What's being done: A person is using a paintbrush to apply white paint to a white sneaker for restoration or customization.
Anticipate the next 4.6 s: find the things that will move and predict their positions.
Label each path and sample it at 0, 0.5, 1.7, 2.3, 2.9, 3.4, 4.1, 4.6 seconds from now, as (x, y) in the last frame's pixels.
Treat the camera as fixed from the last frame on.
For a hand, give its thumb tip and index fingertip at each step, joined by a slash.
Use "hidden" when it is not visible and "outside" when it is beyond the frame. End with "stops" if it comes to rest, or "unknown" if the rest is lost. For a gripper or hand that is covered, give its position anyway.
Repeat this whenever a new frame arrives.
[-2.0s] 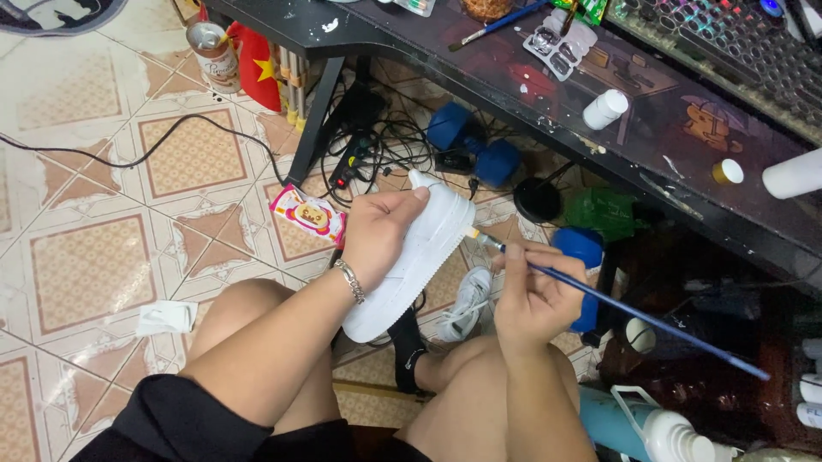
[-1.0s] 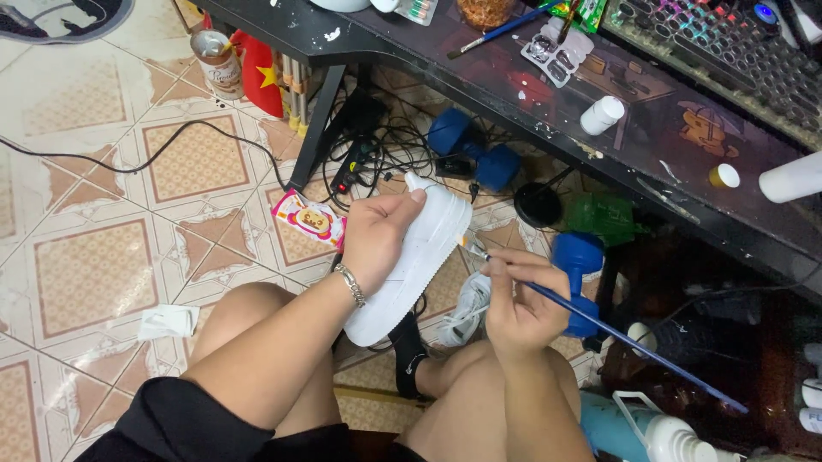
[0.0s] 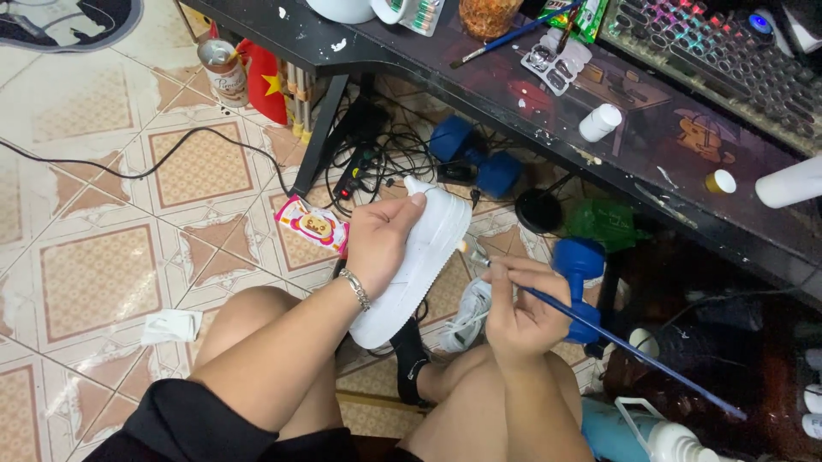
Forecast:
long blue paintbrush: (601, 331) (605, 323) (597, 324) (615, 316) (629, 310) (623, 317) (610, 315) (599, 322)
left hand: (414, 205)/(418, 207) (418, 208)/(422, 210) (425, 211)/(431, 214) (429, 212)/(434, 213) (440, 217)/(444, 213) (440, 220)/(444, 219) (432, 212)/(437, 218) (428, 213)/(430, 218)
right hand: (500, 259)/(506, 277) (499, 256)/(508, 275) (497, 257)/(509, 272) (513, 250)/(520, 266) (521, 251)/(533, 265) (507, 264)/(524, 284) (507, 252)/(515, 269) (481, 265)/(493, 286)

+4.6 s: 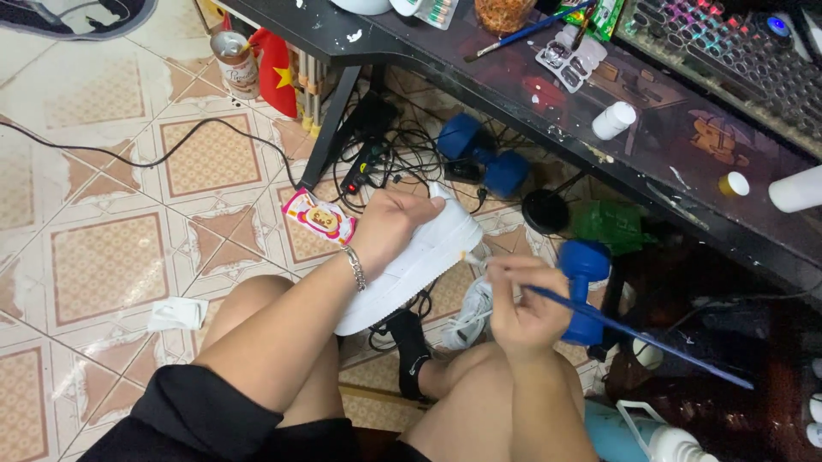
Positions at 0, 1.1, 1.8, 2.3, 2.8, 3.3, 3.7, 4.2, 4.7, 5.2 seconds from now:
white sneaker: (416, 264) (421, 258) (424, 256) (430, 254) (432, 254) (437, 245) stops
long blue paintbrush: (606, 321) (619, 324) (627, 331) (632, 323) (640, 324) (641, 322) (613, 324) (607, 328) (605, 337) (595, 324)
left hand: (436, 208)/(439, 213) (439, 206)/(442, 210) (444, 207)/(447, 206) (450, 217)/(454, 210) (451, 227)/(455, 222) (446, 213)/(446, 222) (451, 210)/(442, 221) (447, 208)/(442, 220) stops
right hand: (489, 260)/(501, 282) (507, 261)/(519, 280) (519, 258)/(527, 278) (528, 248)/(538, 264) (517, 262)/(530, 283) (543, 259)/(554, 279) (510, 253)/(518, 275) (488, 262)/(502, 284) (488, 265)/(496, 285) (495, 248)/(499, 266)

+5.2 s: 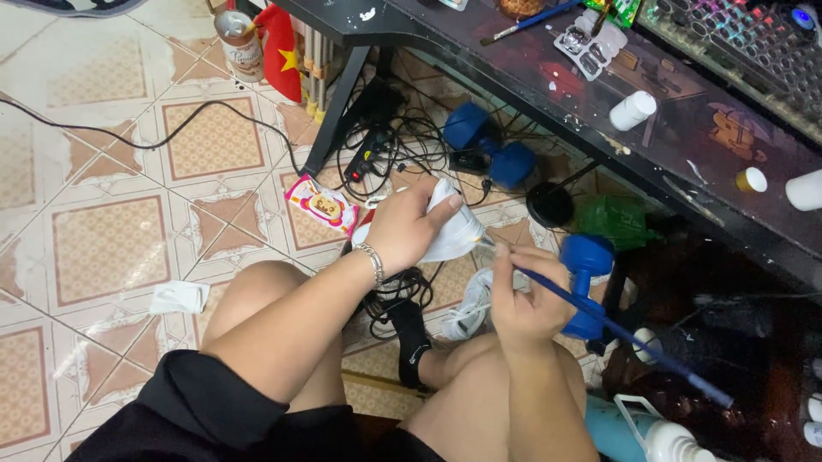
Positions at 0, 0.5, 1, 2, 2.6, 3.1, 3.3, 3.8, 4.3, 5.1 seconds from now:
white sneaker: (442, 234) (442, 234) (441, 236) (448, 251) (449, 252) (451, 252) (451, 251) (450, 251) (449, 250) (440, 230)
long blue paintbrush: (604, 320) (606, 316) (627, 312) outside outside outside outside outside outside (619, 317)
left hand: (457, 196)/(442, 210) (457, 198)/(441, 212) (458, 201)/(445, 212) (463, 209)/(452, 234) (462, 209)/(449, 237) (464, 211)/(450, 238) (463, 211)/(448, 238) (462, 211)/(447, 237) (461, 211)/(448, 236) (451, 203)/(443, 213)
right hand: (504, 240)/(507, 259) (488, 249)/(496, 269) (514, 247)/(524, 269) (740, 75)/(776, 67) (764, 71)/(794, 74) (741, 69)/(777, 69) (758, 72)/(789, 75) (750, 80)/(785, 89) (734, 103)/(777, 113) (535, 267)/(551, 286)

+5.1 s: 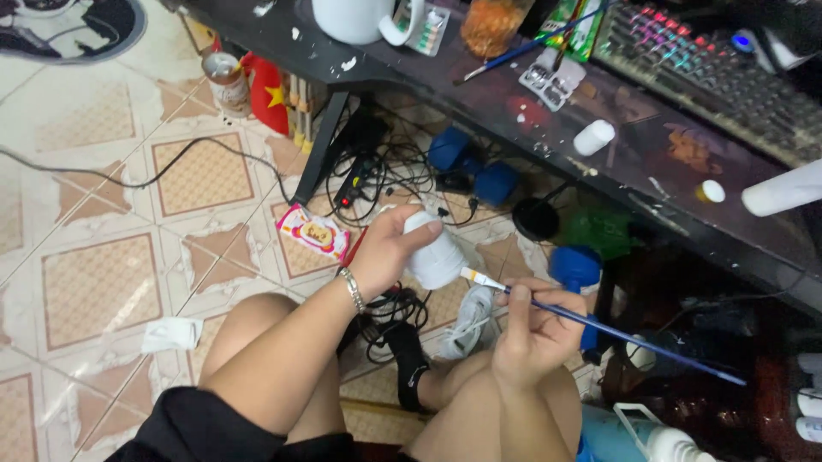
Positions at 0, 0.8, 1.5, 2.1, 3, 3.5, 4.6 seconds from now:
long blue paintbrush: (604, 327) (606, 323) (612, 350) (534, 374) (598, 352) (596, 364) (561, 379)
right hand: (522, 284)/(539, 301) (520, 279)/(534, 295) (508, 286)/(522, 312) (457, 302)/(468, 328) (490, 286)/(506, 310) (508, 279)/(517, 302) (459, 298)/(469, 319)

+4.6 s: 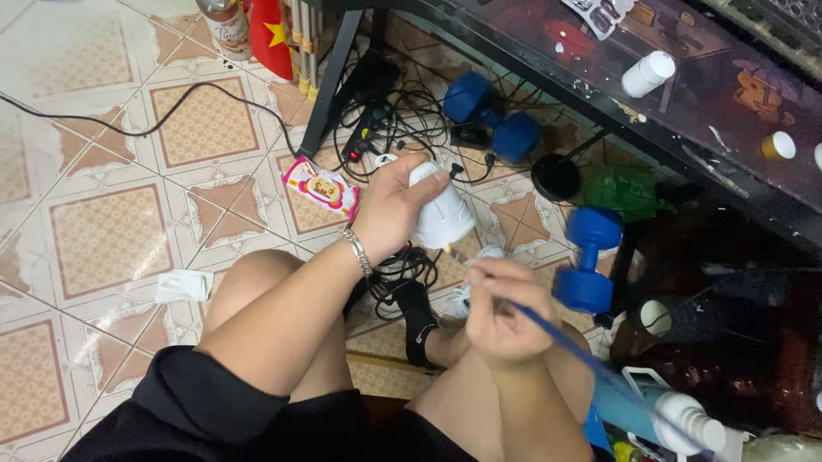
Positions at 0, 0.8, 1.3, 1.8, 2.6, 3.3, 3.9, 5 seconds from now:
long blue paintbrush: (578, 352) (581, 356) (629, 329) (620, 342) (637, 314) (599, 347) (600, 338) (604, 327)
left hand: (445, 174)/(437, 193) (451, 182)/(443, 200) (457, 189)/(446, 206) (455, 188)/(449, 204) (457, 191)/(447, 209) (451, 183)/(444, 199) (448, 184)/(439, 197) (443, 175)/(438, 194)
right hand: (469, 260)/(480, 284) (468, 265)/(477, 288) (506, 249)/(518, 267) (496, 246)/(506, 270) (525, 242)/(536, 262) (472, 256)/(485, 281) (470, 248)/(479, 271) (470, 253)/(485, 277)

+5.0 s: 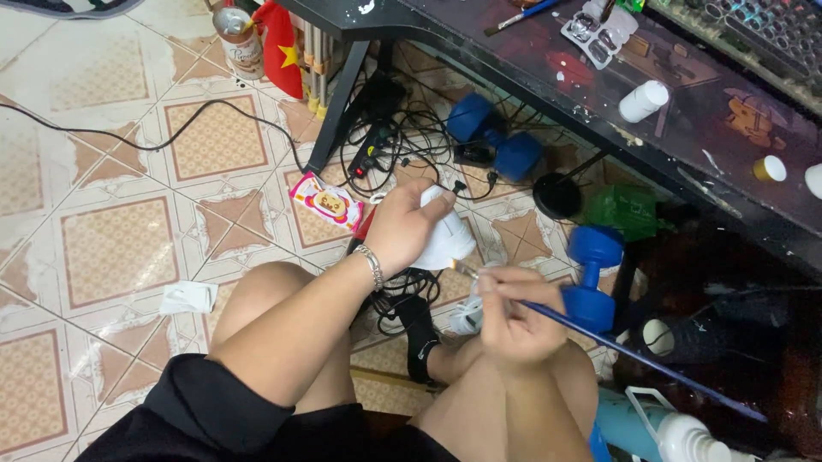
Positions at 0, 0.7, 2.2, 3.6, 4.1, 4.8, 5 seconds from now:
white sneaker: (442, 235) (435, 242) (447, 225) (470, 235) (468, 235) (471, 232) (470, 219)
long blue paintbrush: (608, 343) (643, 302) (627, 343) outside outside outside outside
left hand: (450, 193)/(445, 211) (462, 192)/(448, 212) (458, 211)/(451, 219) (465, 223)/(463, 236) (464, 221)/(463, 233) (464, 219)/(446, 238) (460, 216)/(457, 227)
right hand: (477, 269)/(491, 292) (553, 251)/(570, 266) (537, 247)/(544, 275) (746, 59)/(772, 59) (756, 59)/(783, 61) (797, 64)/outside (770, 159)/(788, 175)

